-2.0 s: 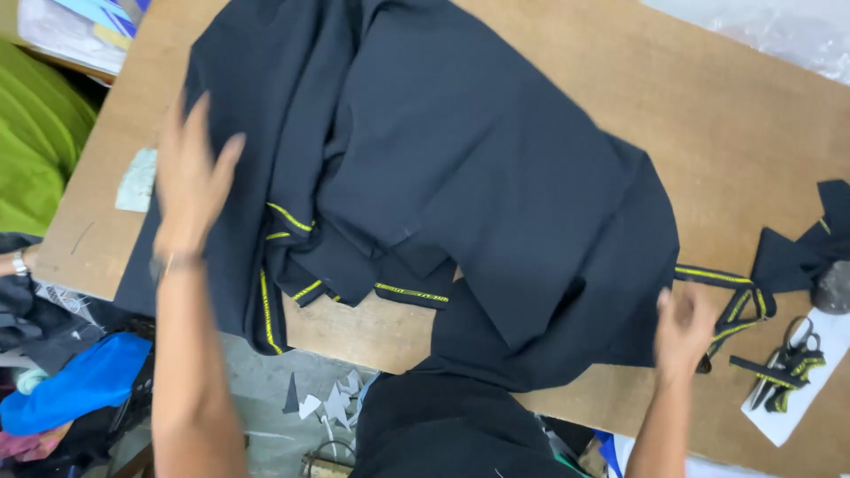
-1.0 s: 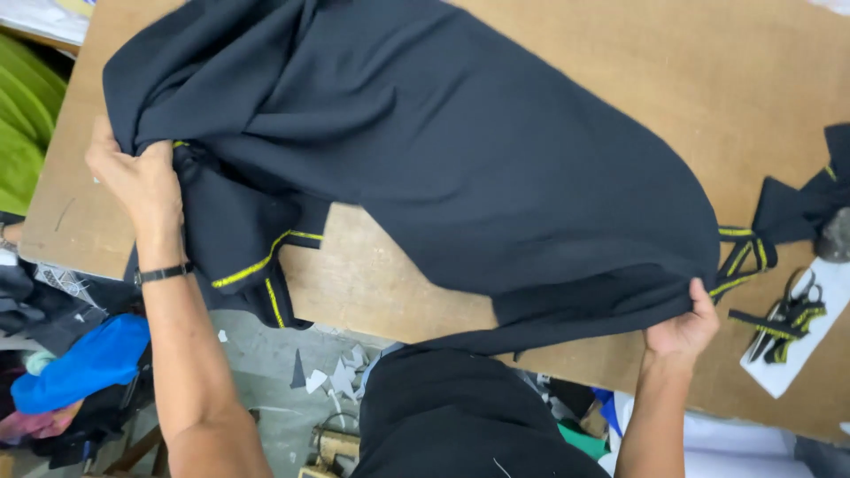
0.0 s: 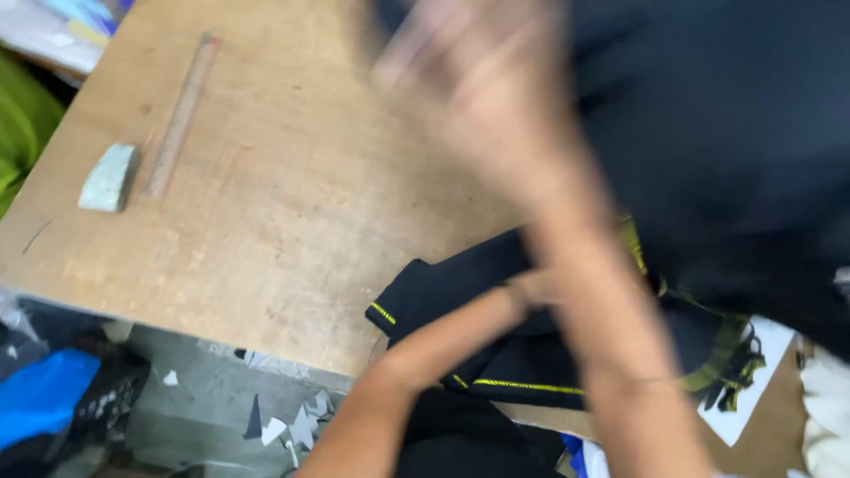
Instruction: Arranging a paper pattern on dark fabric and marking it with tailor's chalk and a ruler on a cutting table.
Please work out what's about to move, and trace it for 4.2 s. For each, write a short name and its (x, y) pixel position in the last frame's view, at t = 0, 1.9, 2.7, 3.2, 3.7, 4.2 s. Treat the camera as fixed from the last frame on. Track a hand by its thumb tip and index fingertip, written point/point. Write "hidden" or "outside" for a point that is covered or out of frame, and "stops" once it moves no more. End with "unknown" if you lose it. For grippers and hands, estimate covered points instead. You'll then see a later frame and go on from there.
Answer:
large dark fabric with yellow selvedge: (691, 199) (568, 203) (534, 205) (495, 226) (479, 218) (456, 243)
left hand: (616, 261)/(608, 229) (327, 242)/(328, 241) (246, 266)/(245, 243) (187, 191)/(182, 176) (161, 141)/(147, 116) (166, 286)/(168, 271)
right hand: (384, 121)/(406, 83) (723, 328)/(751, 298) (703, 294)/(697, 280) (681, 293)/(683, 256) (579, 182)/(589, 157) (618, 226)/(613, 220)

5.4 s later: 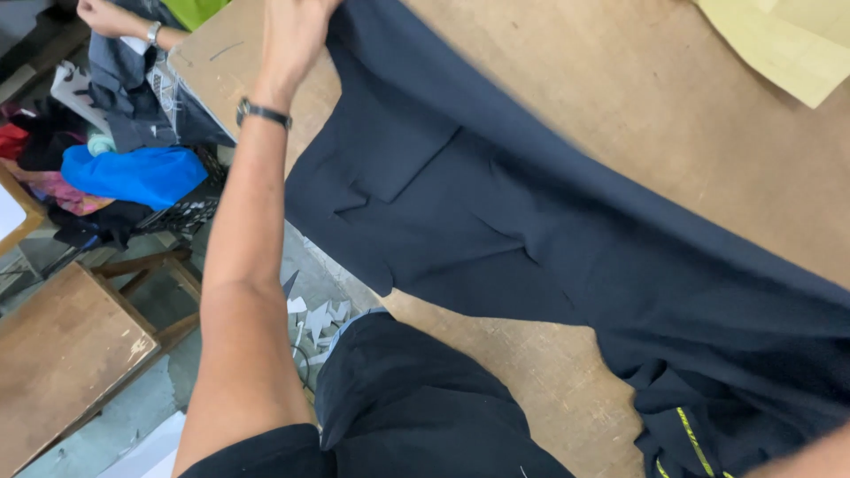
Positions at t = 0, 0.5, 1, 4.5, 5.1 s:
large dark fabric with yellow selvedge: hidden hidden (694, 240) (605, 282) (633, 200)

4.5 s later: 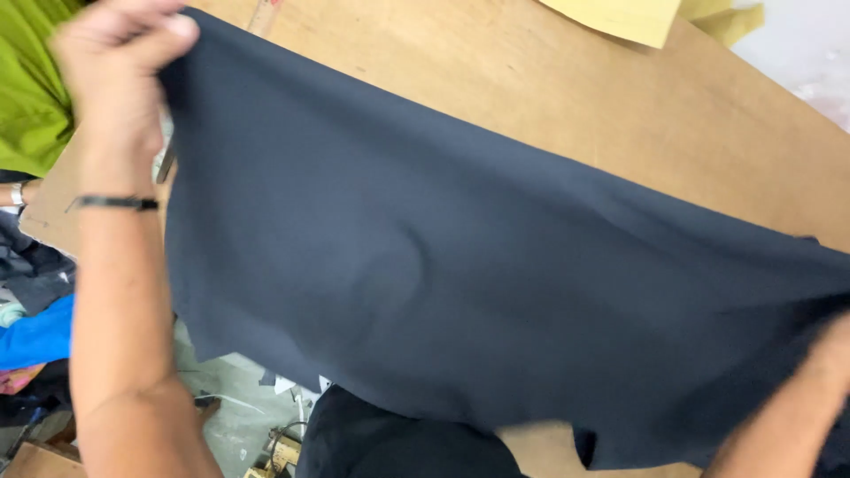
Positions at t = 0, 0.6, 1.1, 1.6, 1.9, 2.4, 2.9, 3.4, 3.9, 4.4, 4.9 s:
large dark fabric with yellow selvedge: (505, 292) (504, 202) (523, 226) (511, 228) (501, 227) (506, 229) (508, 235) (523, 226) (534, 254) (552, 261) (554, 264)
left hand: (190, 21)/(165, 2) (373, 101)/(367, 62) (402, 172)/(383, 128) (273, 168)/(240, 155) (281, 165)/(253, 158) (325, 93)/(325, 78) (332, 117)/(324, 90) (284, 179)/(255, 161) (275, 184)/(263, 189) (263, 156)/(257, 153) (273, 166)/(262, 162)
right hand: outside/(829, 267) (656, 199)/(681, 182) (670, 291)/(697, 274) (672, 294)/(708, 281) (676, 294)/(710, 283) (679, 296)/(710, 287) (680, 294)/(710, 284) (680, 289)/(710, 279) (612, 370)/(640, 341) (673, 366)/(669, 350) (566, 391)/(576, 374)

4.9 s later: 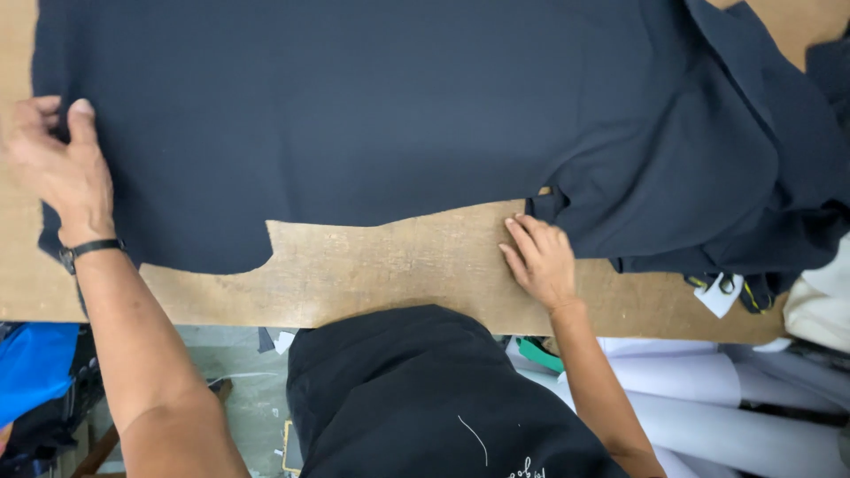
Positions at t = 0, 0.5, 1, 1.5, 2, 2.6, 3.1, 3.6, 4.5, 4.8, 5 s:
large dark fabric with yellow selvedge: (465, 113) (482, 117) (455, 108) (421, 106) (410, 94) (474, 103) stops
yellow paper pattern: outside outside outside outside outside outside outside outside outside outside (315, 2)
left hand: (82, 104)/(64, 104) (67, 108)/(52, 112) (97, 127)/(68, 117) (63, 95)/(45, 88) (54, 129)/(41, 141) (76, 110)/(31, 103) (266, 48)/outside outside (240, 53)/(226, 34) (261, 125)/(236, 114) (192, 155)/(171, 138)
right hand: (515, 241)/(520, 221) (630, 280)/(629, 259) (557, 188)/(551, 166) (554, 179)/(544, 170) (552, 179)/(545, 168) (513, 169)/(523, 144) (479, 89)/(490, 45) outside (467, 55)/(472, 63) (348, 147)/(343, 147) (410, 72)/(389, 88)

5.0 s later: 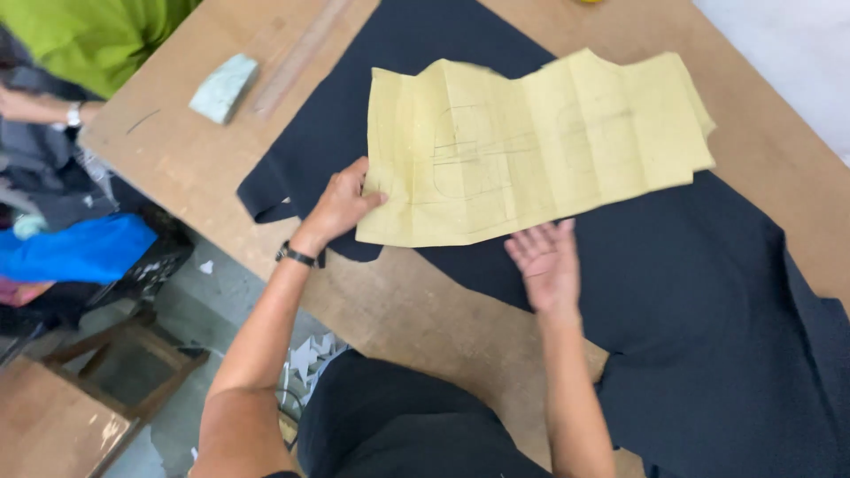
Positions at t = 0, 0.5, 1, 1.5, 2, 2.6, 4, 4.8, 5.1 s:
yellow paper pattern: (531, 149) (509, 153) (497, 167) stops
left hand: (386, 191)/(380, 174) (334, 155)/(330, 140) (341, 102)/(317, 78) (317, 105)/(305, 95) (314, 100)/(307, 101) (308, 100)/(305, 99) stops
right hand: (563, 220)/(538, 220) (624, 237)/(638, 235) (586, 283)/(590, 293) (588, 285)/(589, 293) (581, 290)/(580, 308) (582, 295)/(585, 337) stops

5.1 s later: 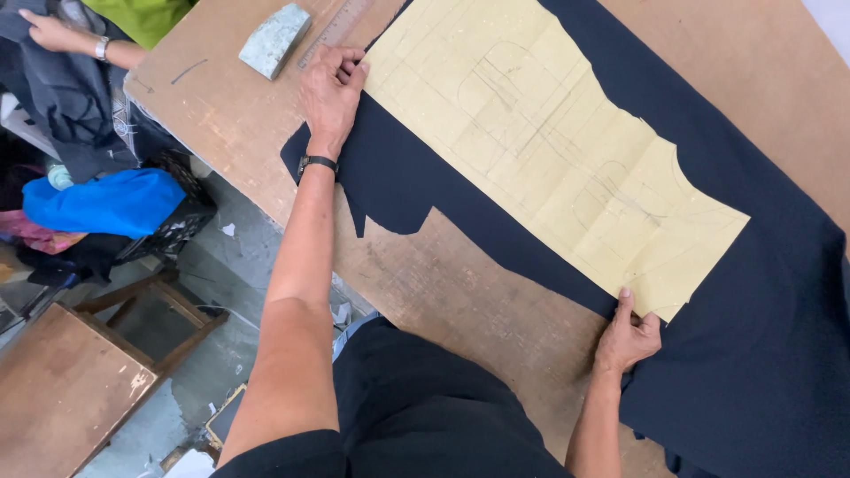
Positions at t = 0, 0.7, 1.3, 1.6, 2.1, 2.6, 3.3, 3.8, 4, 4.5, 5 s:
yellow paper pattern: (551, 149) (550, 152) (549, 142) (547, 142) (546, 140) (570, 147) (544, 150) (560, 133) (595, 186) stops
left hand: (362, 66)/(364, 59) (363, 65)/(362, 55) (361, 62)/(361, 50) (361, 63)/(361, 51) (360, 61)/(362, 52) (393, 76)/(399, 53) (510, 230)/(515, 197) (506, 237)/(520, 205) (507, 233)/(526, 198) (501, 229)/(519, 198) (498, 238)/(519, 207)
right hand: (630, 289)/(634, 334) (631, 290)/(636, 336) (631, 291)/(637, 336) (631, 290)/(636, 335) (628, 289)/(634, 333) (625, 290)/(628, 333) (617, 292)/(618, 320) (625, 294)/(624, 316) (658, 338)/(674, 334) outside outside

